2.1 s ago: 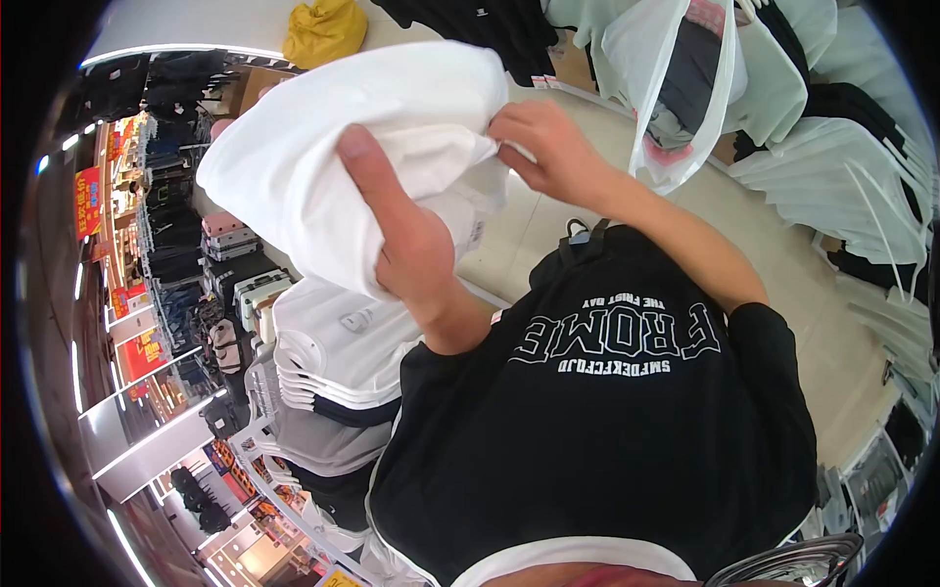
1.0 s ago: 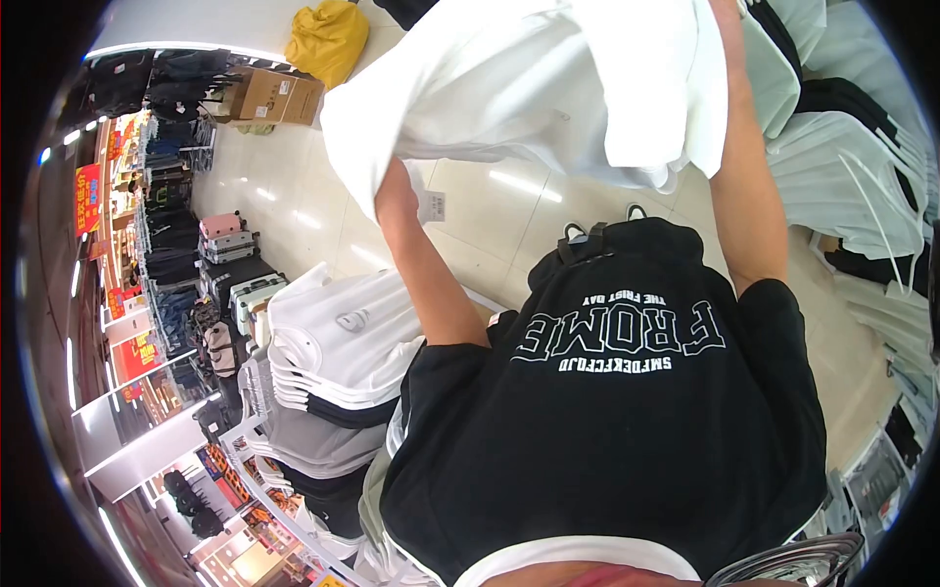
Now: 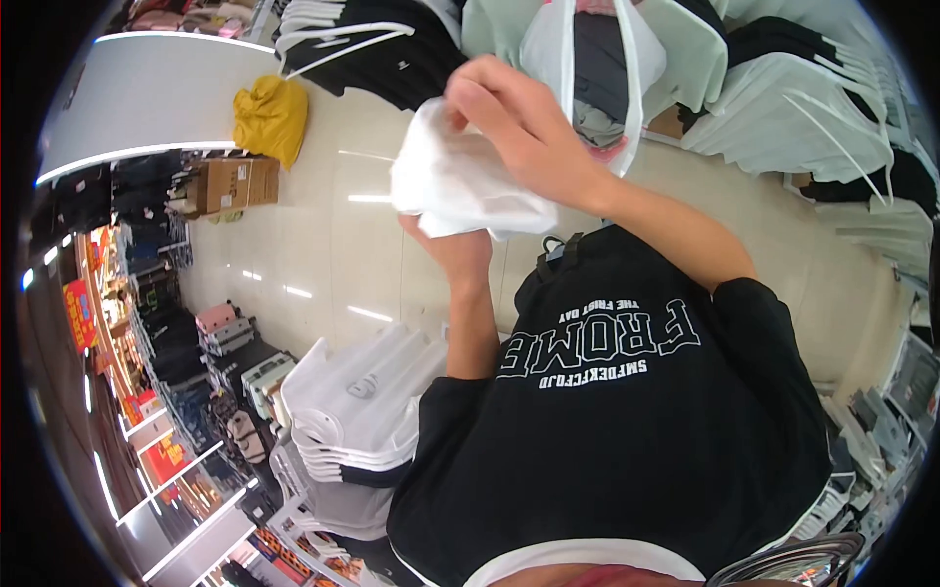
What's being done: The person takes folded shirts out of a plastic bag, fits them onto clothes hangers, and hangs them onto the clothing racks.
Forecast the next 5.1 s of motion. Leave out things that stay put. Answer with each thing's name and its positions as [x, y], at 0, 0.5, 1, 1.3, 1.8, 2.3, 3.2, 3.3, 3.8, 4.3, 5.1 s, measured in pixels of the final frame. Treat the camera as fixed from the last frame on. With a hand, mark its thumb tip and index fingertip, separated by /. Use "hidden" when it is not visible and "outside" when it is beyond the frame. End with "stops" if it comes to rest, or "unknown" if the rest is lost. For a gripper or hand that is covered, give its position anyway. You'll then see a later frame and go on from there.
white T-shirt: [463, 176] [445, 164] [646, 195] [754, 309] [822, 390] [844, 339] [874, 186] [882, 189] [885, 212] [855, 209] [789, 200]
white plastic hanger: [844, 139] [844, 139] [844, 139] [844, 139] [844, 139] [844, 139] [844, 139] [844, 139] [835, 136] [800, 133] [794, 214]
left hand: [455, 168]/[427, 144] [400, 183]/[405, 123] [449, 196]/[447, 176] [672, 301]/[670, 249] [801, 368]/[822, 353] [844, 280]/[854, 270] [851, 135]/[856, 128] [863, 142]/[866, 131] [882, 182]/[878, 175] [859, 191]/[852, 186] [784, 150]/[778, 145]
right hand: [459, 105]/[457, 110] [530, 236]/[528, 201] [752, 252]/[747, 245] [740, 341]/[752, 328] [829, 399]/[838, 394] [850, 367]/[859, 359] [903, 214]/[901, 211] [903, 213]/[903, 209] [907, 201]/[913, 188] [873, 225]/[872, 224] [873, 281]/[871, 273]

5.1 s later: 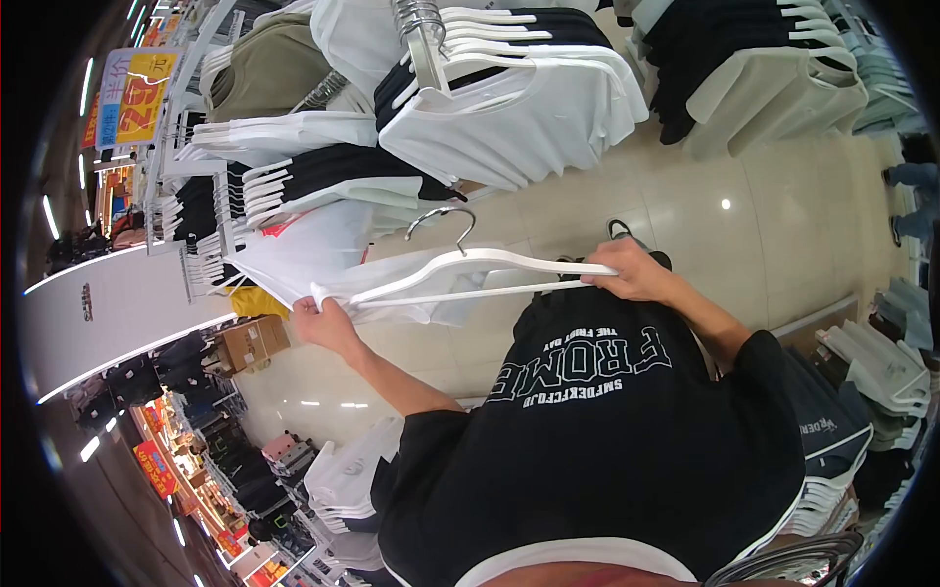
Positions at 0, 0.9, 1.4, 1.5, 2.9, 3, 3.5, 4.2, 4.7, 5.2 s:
white T-shirt: [411, 286] [449, 209] [455, 209] [452, 208] [480, 179] [482, 178] [454, 200] [497, 242] [508, 209] [528, 138]
white plastic hanger: [473, 267] [430, 202] [452, 148] [448, 144] [392, 165] [395, 163] [390, 203] [467, 222] [477, 182] [472, 95]
left hand: [320, 300]/[315, 302] [351, 197]/[357, 183] [362, 160]/[384, 158] [352, 162]/[372, 154] [320, 226]/[317, 214] [317, 228]/[316, 218] [307, 273]/[307, 260] [416, 235]/[417, 217] [419, 185]/[423, 168] [427, 129]/[423, 121]
right hand: [590, 281]/[583, 274] [556, 244]/[561, 241] [509, 202]/[504, 192] [504, 205]/[499, 192] [577, 64]/[565, 57] [582, 58]/[570, 45] [588, 74]/[588, 65] [518, 253]/[506, 217] [573, 186]/[578, 173] [540, 97]/[574, 88]

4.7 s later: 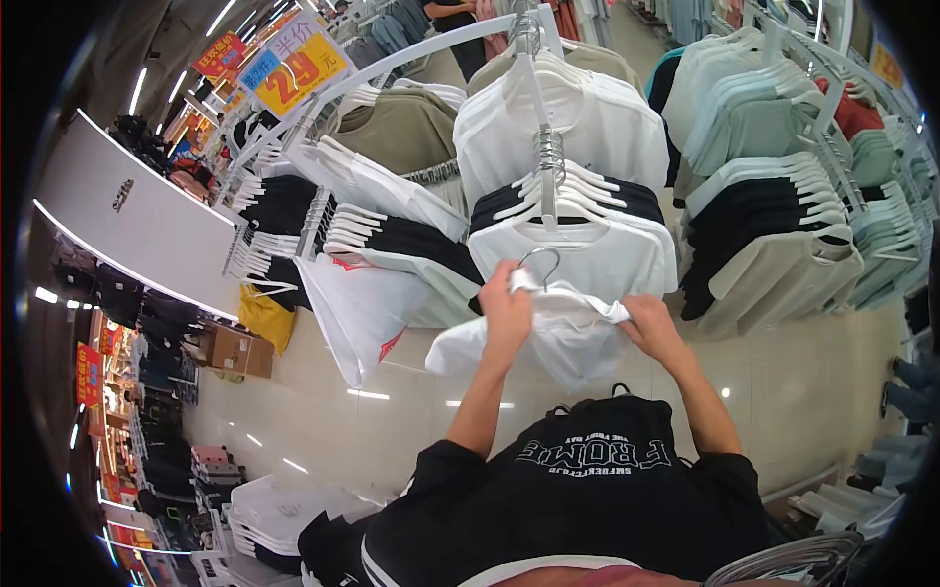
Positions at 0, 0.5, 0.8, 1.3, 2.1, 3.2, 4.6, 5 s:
white T-shirt: [555, 332] [584, 283] [575, 286] [545, 282] [555, 291] stops
white plastic hanger: [548, 299] [564, 233] [561, 244] [571, 230] [571, 230] hidden hidden hidden
gray-blue T-shirt: hidden hidden hidden hidden [314, 334] [293, 298] [279, 392] [313, 434]
left hand: [519, 281]/[525, 270] [526, 246]/[524, 239] [520, 252]/[521, 246] [502, 301]/[491, 284] [468, 479]/[473, 478] [340, 400]/[348, 399] [265, 370]/[274, 358] [323, 397]/[335, 395]
right hand: [619, 320]/[625, 312] [618, 249]/[641, 249] [612, 267]/[627, 263] [644, 325]/[667, 306] [364, 376]/[358, 370] [310, 303]/[313, 291] [345, 426]/[349, 413] [346, 432]/[354, 410]

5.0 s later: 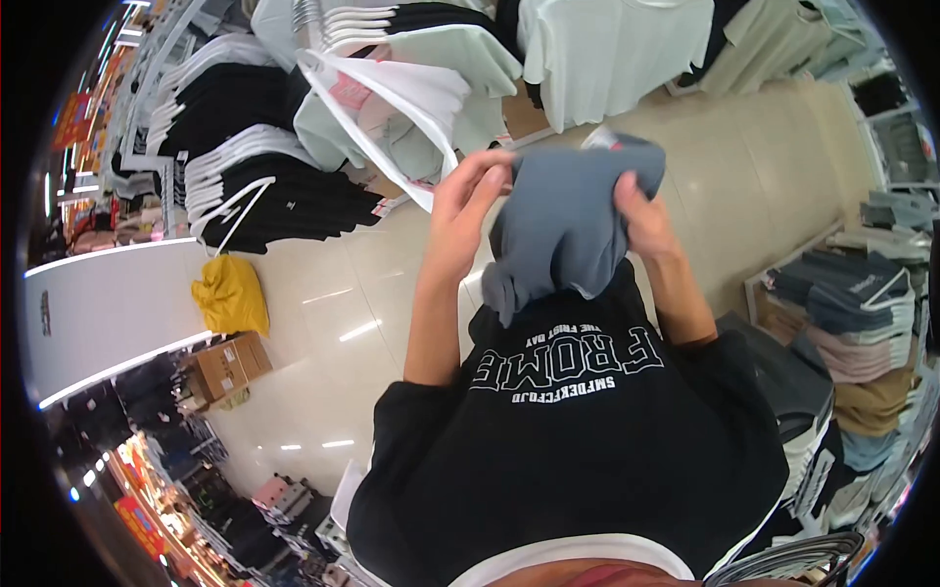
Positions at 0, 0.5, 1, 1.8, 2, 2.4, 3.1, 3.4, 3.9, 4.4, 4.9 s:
gray-blue T-shirt: [566, 220] [607, 160] [489, 205] [368, 229] [362, 237] [357, 264] [517, 199] [550, 182] [530, 164] [488, 148] [479, 189]
left hand: [502, 172]/[518, 162] [550, 281]/[547, 216] [337, 249]/[343, 200] [279, 268]/[288, 176] [273, 289]/[264, 208] [273, 289]/[265, 214] [522, 212]/[500, 193] [547, 212]/[535, 211] [518, 265]/[518, 261] [465, 201]/[470, 169] [484, 175]/[481, 167]
right hand: [619, 176]/[574, 161] [717, 126]/[641, 105] [738, 131]/[662, 90] [524, 277]/[536, 182] [507, 245]/[494, 207] [489, 256]/[478, 230] [501, 113]/[529, 120] [522, 90]/[549, 100] [554, 80]/[567, 77] [517, 131]/[510, 101] [518, 168]/[499, 140]

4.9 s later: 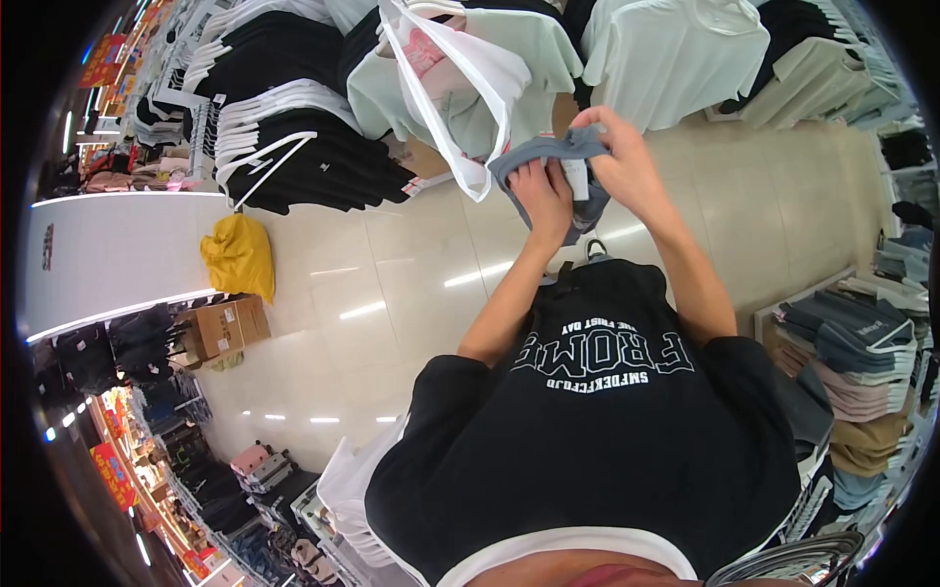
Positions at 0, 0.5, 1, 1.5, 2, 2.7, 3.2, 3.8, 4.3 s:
gray-blue T-shirt: [558, 169] [563, 185] [539, 171] [556, 182] [518, 180] [514, 208] [641, 224] [807, 196] [835, 181]
left hand: [553, 159]/[551, 151] [528, 193]/[515, 177] [526, 178]/[508, 179] [479, 190]/[470, 179] [434, 177]/[415, 162] [441, 212]/[429, 201] [654, 176]/[652, 174] [800, 148]/[797, 142] [835, 136]/[835, 130]
right hand: [597, 156]/[583, 126] [624, 147]/[614, 114] [618, 129]/[595, 111] [629, 91]/[618, 67] [591, 113]/[585, 86] [590, 206]/[584, 183] [653, 279]/[664, 266] [795, 246]/[808, 237] [821, 216]/[829, 211]

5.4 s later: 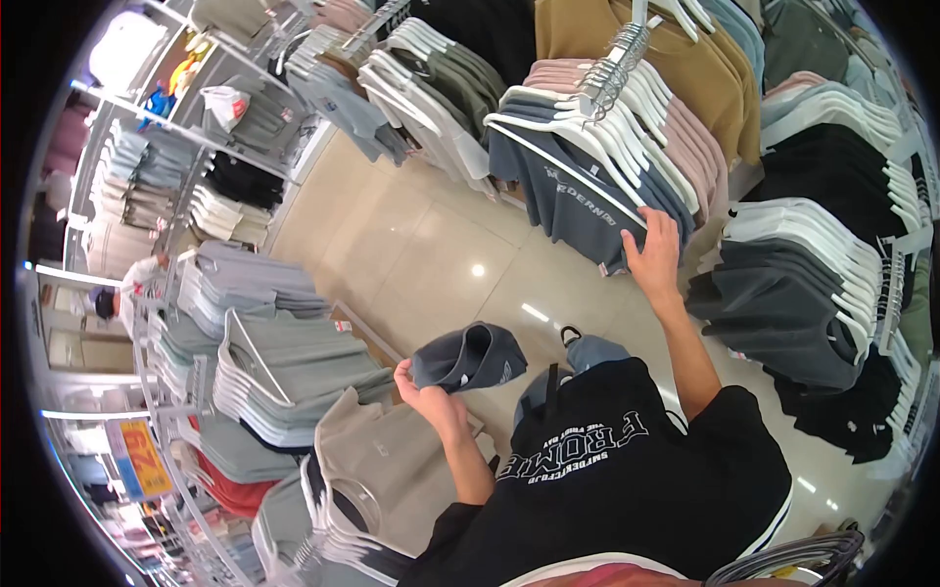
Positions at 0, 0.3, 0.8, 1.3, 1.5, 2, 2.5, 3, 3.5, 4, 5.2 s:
gray-blue T-shirt: [470, 358] [452, 287] [432, 232] [438, 236] [444, 228] [452, 205] [450, 216] [453, 216] [486, 209] [488, 223] [515, 264]
white plastic hanger: [570, 150] [575, 149] [573, 160] [596, 215] [571, 256] [540, 286] [529, 274] [511, 272] [535, 238] [565, 272] [555, 302]
left hand: [425, 361]/[413, 361] [413, 288]/[403, 287] [401, 224]/[395, 211] [412, 209]/[409, 188] [409, 194]/[406, 172] [415, 173]/[410, 159] [416, 175]/[411, 166] [427, 166]/[423, 160] [481, 188]/[471, 176] [508, 214]/[490, 187] [509, 232]/[520, 235]
right hand: [629, 233]/[643, 211] [621, 229]/[638, 215] [571, 240]/[584, 250] [614, 303]/[624, 326] [607, 338]/[618, 356] [588, 367]/[602, 382] [582, 357]/[593, 372] [545, 343]/[559, 351] [533, 318]/[540, 329] [546, 324]/[552, 338] [539, 293]/[553, 293]

